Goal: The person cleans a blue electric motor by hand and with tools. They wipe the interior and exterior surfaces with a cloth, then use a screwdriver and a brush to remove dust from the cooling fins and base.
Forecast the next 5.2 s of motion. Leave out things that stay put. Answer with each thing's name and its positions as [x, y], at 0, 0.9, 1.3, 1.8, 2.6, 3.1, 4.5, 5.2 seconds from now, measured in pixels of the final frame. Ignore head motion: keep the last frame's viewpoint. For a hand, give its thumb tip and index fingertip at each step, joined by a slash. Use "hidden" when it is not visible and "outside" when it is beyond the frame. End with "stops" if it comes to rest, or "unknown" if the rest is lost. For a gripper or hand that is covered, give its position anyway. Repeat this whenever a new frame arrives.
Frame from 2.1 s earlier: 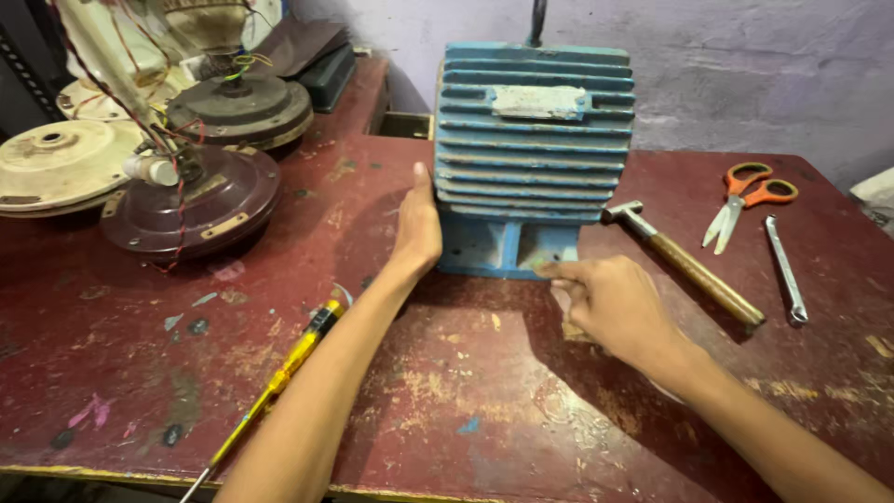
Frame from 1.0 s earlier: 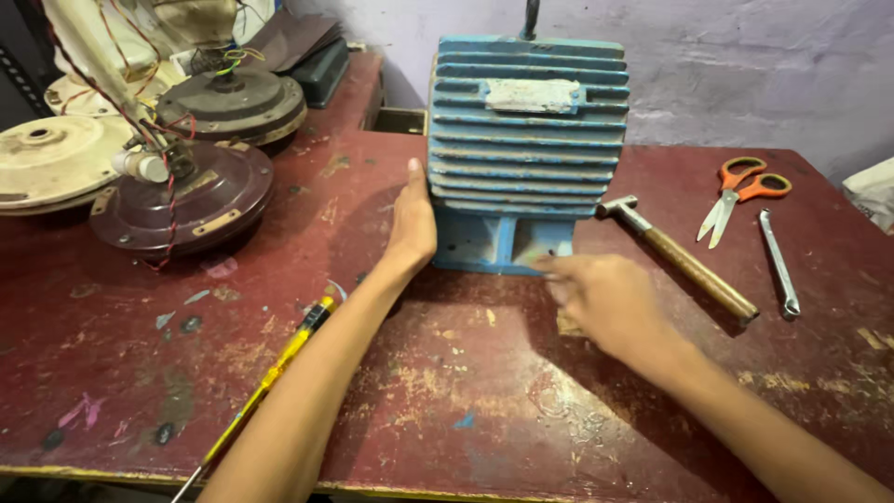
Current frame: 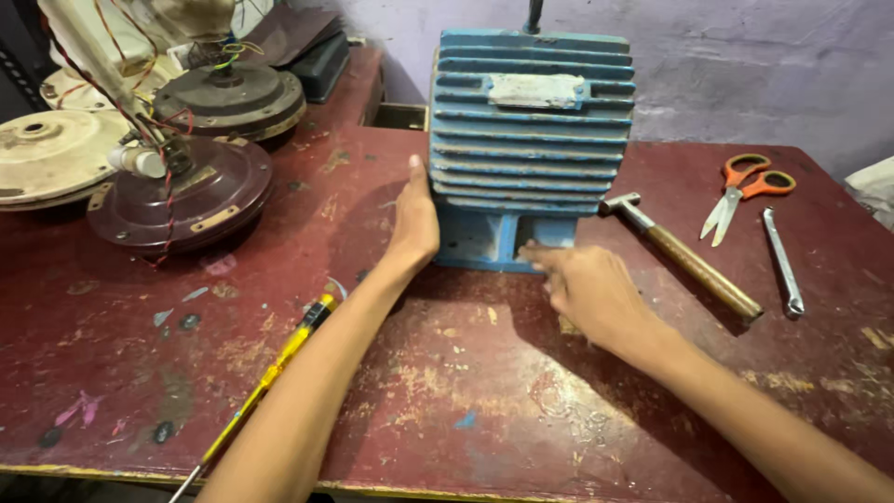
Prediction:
small green abrasive strip: [534, 230] [527, 162] [516, 120] [506, 109] [490, 91] [522, 72] [501, 137] hidden
right hand: [559, 281]/[526, 258] [586, 190]/[536, 168] [562, 133]/[523, 120] [568, 134]/[521, 120] [532, 128]/[493, 102] [561, 102]/[516, 77] [529, 175]/[498, 167] [520, 261]/[481, 251]

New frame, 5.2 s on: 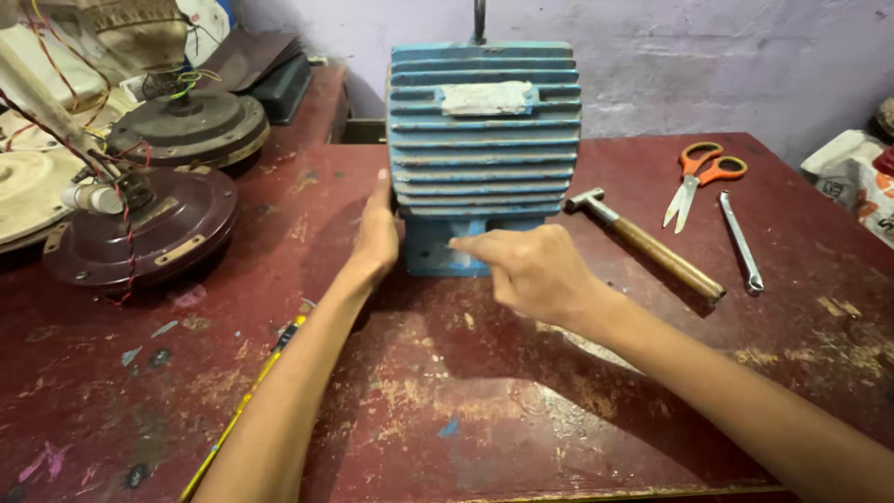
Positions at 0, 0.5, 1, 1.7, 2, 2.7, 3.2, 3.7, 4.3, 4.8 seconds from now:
small green abrasive strip: hidden hidden [577, 271] [584, 267] [547, 258] [559, 280] [566, 280] stops
yellow and black screwdriver: [260, 379] [260, 379] [260, 379] [260, 379] [260, 379] [317, 315] [521, 227] [756, 127] [705, 131] [728, 126]
left hand: [381, 174]/[413, 171] [378, 173]/[417, 168] [383, 172]/[420, 173] [381, 170]/[414, 176] [380, 174]/[405, 193] [319, 321]/[309, 308] [688, 283]/[776, 191] [376, 176]/[394, 170] [384, 186]/[407, 184] [378, 185]/[405, 186]
right hand: [492, 265]/[453, 258] [520, 288]/[528, 289] [622, 209]/[625, 199] [573, 287]/[571, 267] [530, 278]/[537, 258] [551, 282]/[568, 254] [576, 237]/[583, 173] [699, 125]/[672, 138] [667, 137]/[647, 140] [653, 132]/[635, 133]

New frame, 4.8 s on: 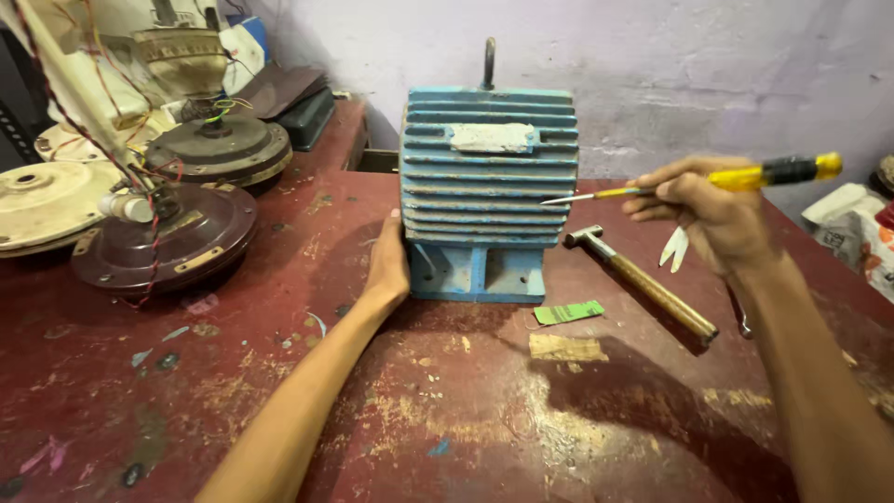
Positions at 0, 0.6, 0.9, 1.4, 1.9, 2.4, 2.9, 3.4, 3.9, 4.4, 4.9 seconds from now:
yellow and black screwdriver: [712, 180] [669, 199] [667, 205] [687, 189] [654, 206] [657, 204] [637, 165] [615, 167] [602, 175] [596, 183] [613, 164]
left hand: [391, 212]/[416, 214] [394, 214]/[417, 220] [398, 213]/[416, 215] [395, 213]/[414, 213] [399, 213]/[419, 213] [400, 177]/[422, 189] [410, 177]/[399, 206] [431, 176]/[435, 183] [432, 192]/[425, 196] [428, 204]/[429, 197] [437, 191]/[412, 205]
right hand: [647, 180]/[630, 180] [625, 199]/[606, 197] [631, 199]/[612, 203] [631, 187]/[608, 189] [615, 199]/[589, 198] [612, 197]/[587, 196] [574, 180]/[556, 184] [560, 188]/[542, 179] [541, 193]/[525, 188] [537, 204]/[522, 196] [554, 182]/[536, 183]

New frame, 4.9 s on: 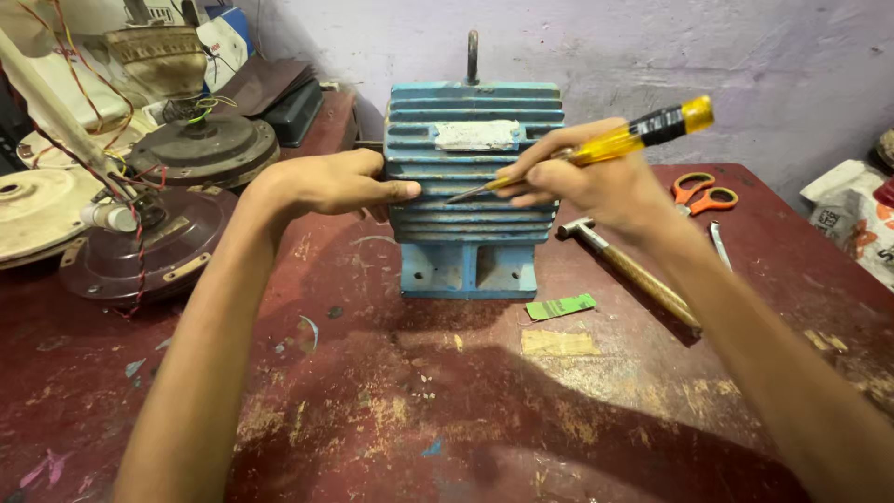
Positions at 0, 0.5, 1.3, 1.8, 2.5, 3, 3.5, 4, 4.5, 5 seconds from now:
yellow and black screwdriver: [594, 151] [563, 179] [572, 181] [415, 312] [456, 302] stops
long orange-handled paintbrush: hidden hidden hidden [829, 398] [820, 390] [571, 238] [629, 51] [666, 61] [532, 75] [574, 67]
left hand: [415, 188]/[392, 202] [421, 183]/[391, 207] [423, 184]/[398, 205] [417, 184]/[401, 206] [422, 184]/[395, 203] [420, 179]/[400, 202] [419, 174]/[410, 183] [420, 178]/[392, 200] [424, 176]/[391, 200] [414, 170]/[386, 190]
right hand: [533, 174]/[514, 175] [507, 192]/[486, 189] [496, 204]/[474, 197] [439, 329]/[442, 304] [776, 383]/[798, 373] [609, 128]/[567, 99] [575, 65]/[550, 81] [613, 101]/[599, 83] [492, 135]/[497, 114] [515, 123]/[517, 102]

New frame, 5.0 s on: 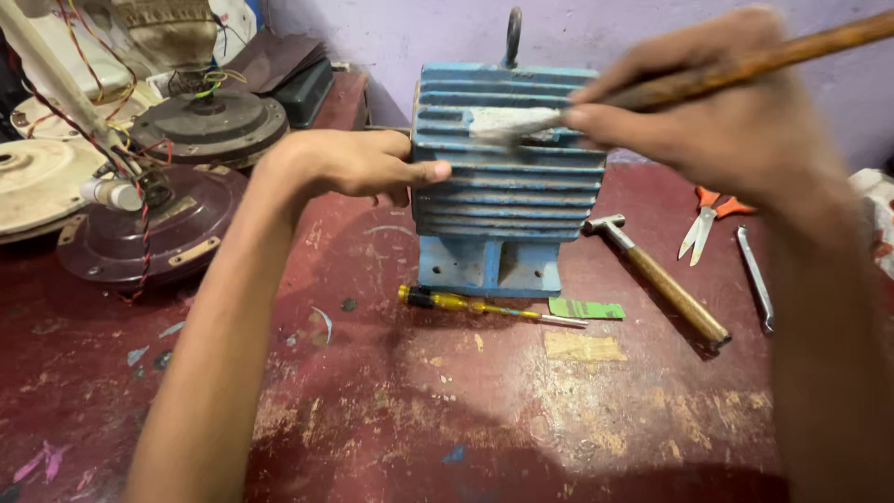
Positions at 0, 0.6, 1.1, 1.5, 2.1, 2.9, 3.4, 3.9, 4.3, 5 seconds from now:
long orange-handled paintbrush: [726, 73] [713, 87] [629, 98] [608, 102] [634, 99] [664, 87] [699, 62] [688, 50] [662, 71] [559, 64]
left hand: [448, 171]/[411, 189] [408, 130]/[405, 149] [423, 131]/[403, 160] [422, 99]/[408, 157] [420, 76]/[392, 154] [427, 83]/[397, 157] [430, 84]/[397, 157] [429, 85]/[398, 160] [435, 89]/[390, 163] [438, 88]/[378, 165]
right hand: [577, 129]/[578, 106] [583, 154]/[579, 126] [505, 157]/[505, 141] [483, 164]/[476, 147] [477, 165]/[473, 147] [578, 179]/[567, 164] [593, 157]/[632, 148] [563, 125]/[585, 140] [520, 131]/[550, 146] [477, 151]/[515, 168]

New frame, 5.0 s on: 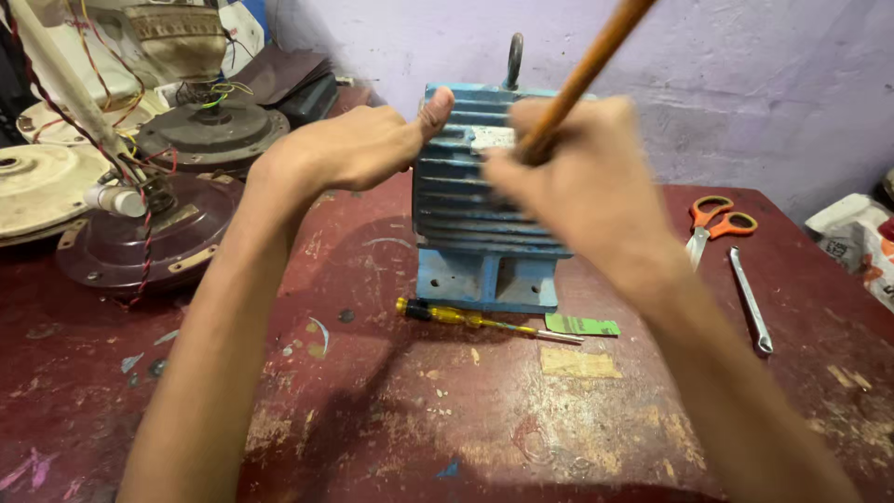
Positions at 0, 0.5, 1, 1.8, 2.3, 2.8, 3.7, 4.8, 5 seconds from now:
long orange-handled paintbrush: [580, 80] [544, 62] [536, 74] [596, 122] [576, 142] [535, 149] [603, 261] [630, 353] [612, 295]
left hand: [445, 99]/[381, 172] [443, 96]/[394, 169] [420, 79]/[406, 159] [417, 76]/[413, 154] [421, 77]/[414, 163] [426, 83]/[404, 168] [440, 86]/[407, 167] [453, 95]/[403, 159] [453, 89]/[403, 173]
right hand: [483, 161]/[520, 178] [502, 145]/[518, 155] [443, 149]/[467, 169] [492, 209]/[493, 201] [482, 213]/[480, 207] [421, 226]/[425, 219] [494, 231]/[494, 221] [518, 275]/[510, 264] [490, 244]/[484, 230]

